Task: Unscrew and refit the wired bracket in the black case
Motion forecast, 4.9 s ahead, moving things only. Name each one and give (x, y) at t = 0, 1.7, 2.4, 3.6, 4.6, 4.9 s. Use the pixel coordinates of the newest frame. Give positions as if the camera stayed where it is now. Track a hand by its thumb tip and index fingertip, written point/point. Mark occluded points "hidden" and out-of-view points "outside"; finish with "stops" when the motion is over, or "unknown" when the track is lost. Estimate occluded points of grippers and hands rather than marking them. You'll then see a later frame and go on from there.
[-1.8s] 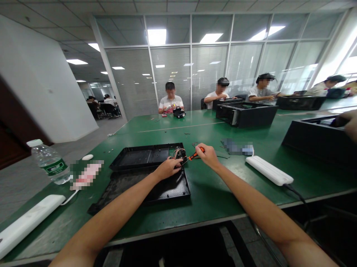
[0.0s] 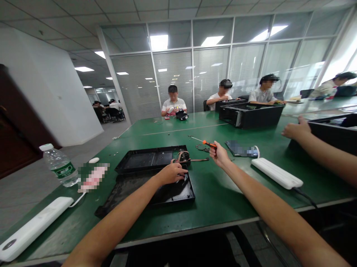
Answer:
orange and black screwdriver: (205, 142) hidden (192, 159) (193, 162) (197, 156) (195, 148)
left hand: (184, 178)/(188, 173) (154, 202)/(154, 200) (162, 173)/(165, 165) (166, 173)/(169, 174) (185, 174)/(188, 174) (186, 174)/(188, 175)

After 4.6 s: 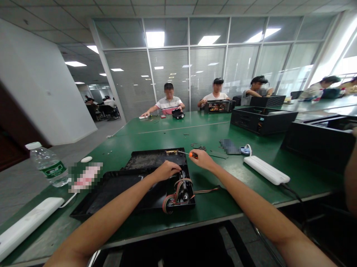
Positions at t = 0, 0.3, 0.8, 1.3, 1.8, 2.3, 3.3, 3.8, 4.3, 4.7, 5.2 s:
orange and black screwdriver: (191, 154) (189, 146) (191, 159) (190, 161) (190, 162) (181, 160) (183, 159) (206, 139) (193, 141) (177, 208) (188, 207)
left hand: (180, 171)/(182, 172) (180, 172)/(182, 173) (180, 172)/(183, 171) (180, 172)/(182, 172) (179, 173)/(182, 173) (178, 173)/(180, 174) (178, 174)/(180, 174) (175, 166)/(177, 166) (157, 174)/(158, 176) (160, 166)/(161, 164) (156, 166)/(157, 165)
right hand: (192, 158)/(191, 157) (199, 151)/(197, 148) (196, 149)/(197, 152) (195, 151)/(195, 154) (195, 152)/(195, 155) (177, 151)/(183, 151) (180, 157)/(184, 154) (213, 140)/(213, 148) (196, 152)/(195, 151) (182, 214)/(185, 205) (192, 207)/(195, 203)

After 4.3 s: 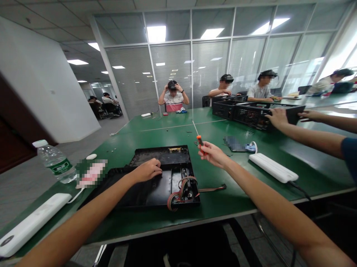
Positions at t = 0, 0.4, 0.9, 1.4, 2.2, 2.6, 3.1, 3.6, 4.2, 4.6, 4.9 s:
orange and black screwdriver: (199, 138) (184, 206) (194, 205) (191, 182) (187, 157) (191, 153) stops
black hinged case with wired bracket: (152, 177) (153, 176) (154, 179) (153, 162) (152, 170) stops
left hand: (162, 172)/(162, 173) (165, 163)/(165, 161) (161, 163)/(161, 162) (154, 178)/(153, 179) (168, 189)/(167, 183) (182, 171)/(185, 167) (162, 165)/(166, 166) (165, 172)/(163, 170) (185, 171)/(186, 173) (185, 174)/(184, 175) (182, 174)/(183, 176)
right hand: (202, 149)/(200, 148) (189, 212)/(191, 203) (198, 205)/(201, 200) unknown

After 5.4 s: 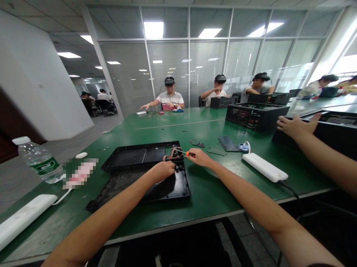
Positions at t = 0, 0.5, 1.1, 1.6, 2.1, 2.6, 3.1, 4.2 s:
orange and black screwdriver: (187, 154) (188, 153) (183, 157) (186, 154) (188, 151) (196, 156) (190, 156) (183, 154)
left hand: (172, 172)/(172, 174) (170, 171)/(171, 173) (173, 167)/(175, 168) (183, 166)/(183, 166) (182, 168)/(183, 170) (181, 168)/(185, 163) (181, 168)/(188, 158) (180, 168)/(184, 162)
right hand: (188, 157)/(191, 159) (187, 157)/(190, 159) (183, 161)/(182, 161) (187, 158)/(186, 159) (190, 155)/(189, 151) (200, 140)/(201, 144) (195, 145)/(195, 147) (178, 146)/(188, 146)

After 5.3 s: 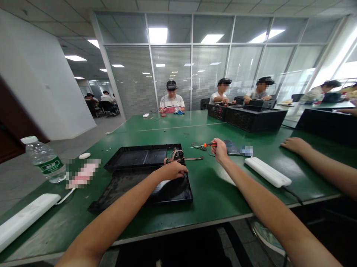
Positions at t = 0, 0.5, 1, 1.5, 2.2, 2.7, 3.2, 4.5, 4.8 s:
orange and black screwdriver: (205, 145) (207, 142) (197, 217) (186, 181) (202, 157) (185, 160) stops
black hinged case with wired bracket: (148, 174) (148, 174) (147, 176) (143, 165) (148, 178) (150, 173) stops
left hand: (184, 177)/(189, 173) (176, 166)/(179, 159) (155, 166)/(156, 164) (150, 166)/(154, 162) (146, 213)/(150, 212) (154, 170)/(157, 158) (155, 168)/(158, 169) (153, 169)/(156, 170) (156, 170)/(156, 171)
right hand: (216, 139)/(215, 143) (199, 156)/(198, 155) (197, 214)/(192, 211) (186, 182)/(183, 181) (206, 156)/(202, 156) (183, 164)/(181, 160) stops

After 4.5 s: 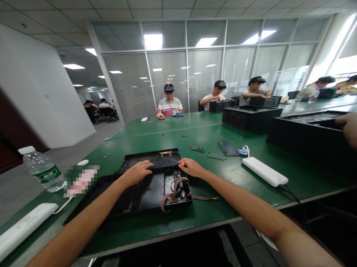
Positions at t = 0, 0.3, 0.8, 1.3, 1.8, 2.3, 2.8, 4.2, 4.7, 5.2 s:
orange and black screwdriver: (182, 164) (182, 164) (186, 158) (185, 156) (187, 153) (187, 153) (188, 151) (185, 162) (180, 160) (179, 158)
left hand: (148, 174)/(151, 175) (151, 174)/(152, 176) (169, 170)/(171, 170) (177, 171)/(178, 171) (176, 171)/(178, 171) (176, 172)/(178, 173) (175, 173)/(178, 172) (174, 174)/(176, 173) stops
right hand: (180, 167)/(178, 165) (180, 166)/(178, 166) (183, 159)/(183, 154) (187, 159)/(188, 154) (190, 160)/(190, 153) (190, 158)/(189, 151) (191, 160)/(190, 153) (190, 152)/(193, 158) (181, 150)/(184, 155) (178, 148)/(181, 153)

